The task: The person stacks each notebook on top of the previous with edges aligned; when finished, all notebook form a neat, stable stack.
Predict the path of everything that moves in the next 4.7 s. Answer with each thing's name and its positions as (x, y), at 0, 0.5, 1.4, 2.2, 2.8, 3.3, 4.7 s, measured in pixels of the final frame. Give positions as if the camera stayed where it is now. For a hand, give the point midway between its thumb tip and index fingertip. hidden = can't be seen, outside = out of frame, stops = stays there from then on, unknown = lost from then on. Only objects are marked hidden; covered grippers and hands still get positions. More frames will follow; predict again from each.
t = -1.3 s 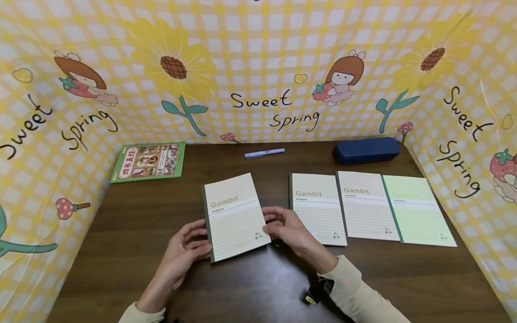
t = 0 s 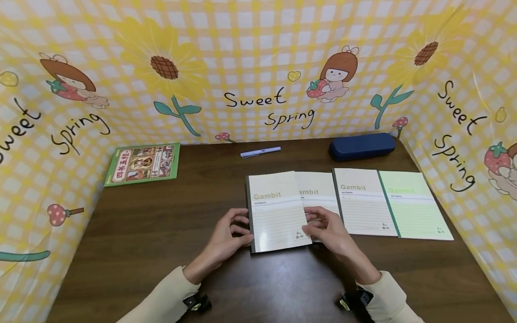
cream Gambit notebook with dark spine: (278, 211) (296, 209) (314, 206) stops
left hand: (243, 223) (261, 219) (280, 214) (281, 214) (282, 215) (282, 214) (296, 216)
right hand: (293, 218) (311, 218) (328, 216) (328, 216) (328, 216) (329, 216) (341, 218)

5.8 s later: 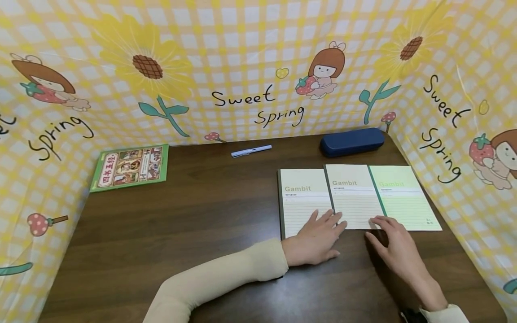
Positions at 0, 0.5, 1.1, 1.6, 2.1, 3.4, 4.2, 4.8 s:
beige Gambit notebook with gray spine: (355, 196) (355, 196) (354, 197) (357, 205) (361, 218) (363, 222) stops
left hand: (333, 237) (341, 240) (341, 244) (345, 255) (349, 272) (341, 254) (341, 246) (339, 244)
right hand: (358, 226) (354, 228) (355, 229) (357, 240) (362, 254) (382, 244) (387, 246) (393, 247)

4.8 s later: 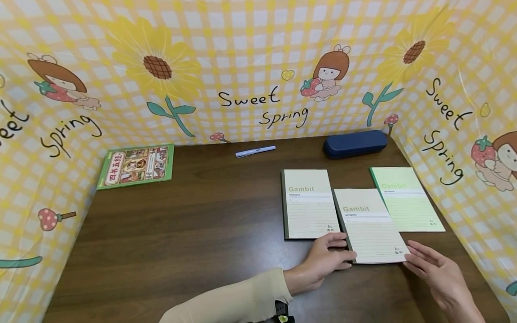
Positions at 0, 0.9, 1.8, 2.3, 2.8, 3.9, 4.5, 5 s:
beige Gambit notebook with gray spine: (369, 224) (376, 229) (350, 210) (325, 204) (314, 202) stops
left hand: (342, 243) (344, 244) (317, 228) (294, 222) (282, 219) stops
right hand: (396, 247) (403, 253) (369, 233) (343, 225) (330, 221) (326, 223) stops

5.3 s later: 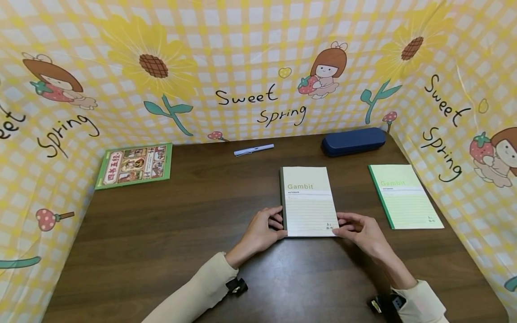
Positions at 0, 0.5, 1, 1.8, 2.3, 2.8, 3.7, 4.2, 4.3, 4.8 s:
light green Gambit notebook: (405, 196) (405, 196) (405, 196) (405, 196) (405, 196) (405, 196) (405, 196) (402, 198) (400, 198) (394, 203)
left hand: (276, 219) (276, 218) (284, 214) (325, 226) (356, 237) (368, 236) unknown

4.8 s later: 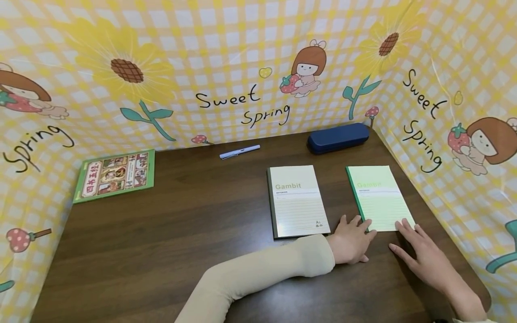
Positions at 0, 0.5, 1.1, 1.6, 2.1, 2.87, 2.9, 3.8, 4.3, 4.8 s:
light green Gambit notebook: (380, 197) (376, 204) (374, 205) (375, 206) (375, 206) (380, 216) (380, 216) (364, 209) (339, 203) (318, 200)
right hand: (381, 232) (378, 239) (377, 240) (390, 226) (396, 224) (396, 233) (396, 233) (380, 229) (356, 219) (334, 213)

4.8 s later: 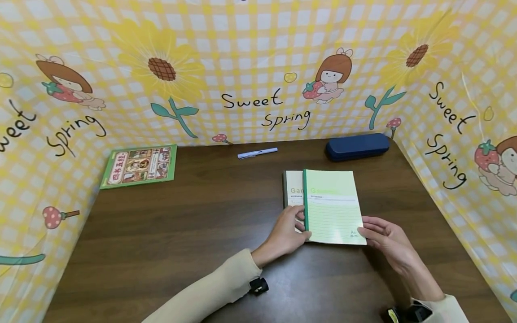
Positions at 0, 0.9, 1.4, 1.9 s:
light green Gambit notebook: (333, 206) (314, 204) stops
left hand: (299, 220) (280, 218) stops
right hand: (348, 222) (329, 219) stops

